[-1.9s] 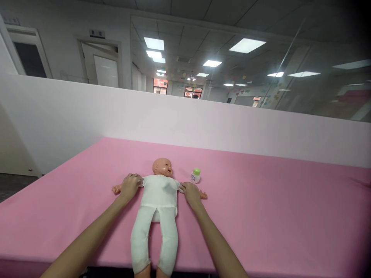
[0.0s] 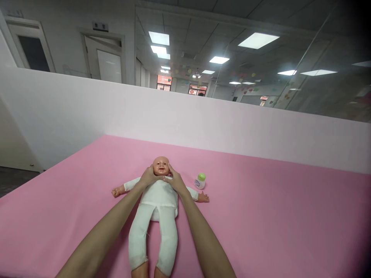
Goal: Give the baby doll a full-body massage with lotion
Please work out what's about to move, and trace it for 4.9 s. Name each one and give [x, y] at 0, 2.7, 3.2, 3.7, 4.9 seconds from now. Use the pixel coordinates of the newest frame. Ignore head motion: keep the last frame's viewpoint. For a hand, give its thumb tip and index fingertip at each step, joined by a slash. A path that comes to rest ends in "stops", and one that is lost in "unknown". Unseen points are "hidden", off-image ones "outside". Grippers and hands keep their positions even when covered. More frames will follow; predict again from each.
baby doll in white outfit: [159, 198] [151, 206] [159, 197] [161, 198] [161, 202]
left hand: [165, 177]/[159, 167] [155, 187]/[177, 182] [162, 157]/[161, 156] [163, 158]/[163, 160] [163, 160]/[160, 162]
right hand: [164, 178]/[167, 163] [156, 196]/[162, 175] [177, 164]/[177, 161] [171, 160]/[171, 159] [169, 161]/[169, 160]

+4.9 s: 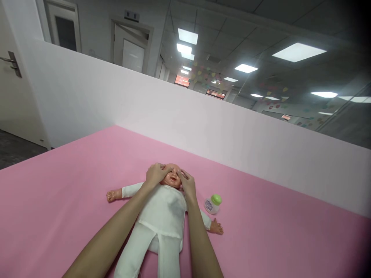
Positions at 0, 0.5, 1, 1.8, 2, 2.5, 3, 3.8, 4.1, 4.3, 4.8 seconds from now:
left hand: [172, 168]/[168, 169] [171, 164]/[169, 172] [171, 166]/[168, 174] [167, 181]/[165, 177] [168, 183]/[167, 176] [168, 182]/[164, 177] [172, 183]/[165, 176] [159, 187]/[158, 184] unknown
right hand: [178, 170]/[178, 169] [178, 170]/[176, 169] [181, 171]/[178, 169] [179, 183]/[180, 170] [177, 186]/[179, 168] [175, 185]/[178, 168] [171, 184]/[175, 168] [174, 198]/[172, 192] [193, 216]/[190, 211] [216, 227]/[211, 229] [217, 223]/[215, 219]

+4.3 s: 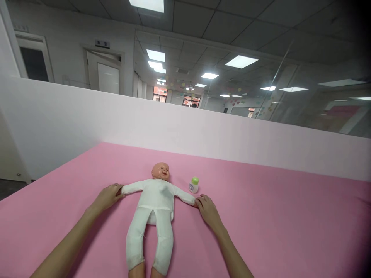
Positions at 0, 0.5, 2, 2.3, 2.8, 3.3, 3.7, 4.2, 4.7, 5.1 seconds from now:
left hand: [125, 195]/[124, 194] [126, 180]/[123, 176] [126, 178]/[123, 179] [151, 194]/[153, 195] [130, 179]/[127, 179] unknown
right hand: [198, 200]/[195, 204] [196, 194]/[196, 194] [195, 186]/[195, 185] [166, 203]/[161, 205] [195, 188]/[196, 185] [201, 187]/[201, 186] [168, 203]/[162, 204] [197, 189]/[197, 186] [198, 186]/[198, 183] [165, 205]/[158, 207]

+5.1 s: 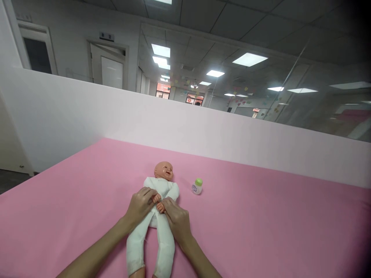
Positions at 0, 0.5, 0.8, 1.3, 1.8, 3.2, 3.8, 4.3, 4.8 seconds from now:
left hand: [157, 197]/[157, 198] [123, 178]/[119, 180] [125, 177]/[121, 179] [155, 199]/[157, 200] [125, 181]/[121, 185] [122, 182]/[118, 184] [153, 200]/[156, 203] [127, 180]/[122, 181] [121, 184]/[116, 185]
right hand: [167, 207]/[160, 208] [203, 192]/[202, 191] [203, 190]/[202, 188] [165, 209]/[158, 209] [201, 195]/[200, 197] [204, 193]/[203, 194] [168, 211]/[161, 206] [203, 195]/[203, 201] [202, 199]/[203, 203]

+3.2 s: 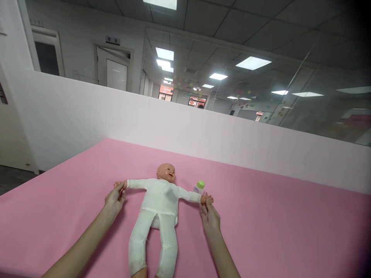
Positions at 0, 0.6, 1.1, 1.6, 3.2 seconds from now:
left hand: [125, 182]/[122, 184] [156, 201]/[158, 204] [131, 181]/[126, 181] [124, 184]/[119, 185] [167, 161]/[179, 159]
right hand: [207, 197]/[206, 197] [170, 213]/[163, 207] [205, 198]/[205, 204] [204, 202]/[206, 206] [174, 174]/[181, 159]

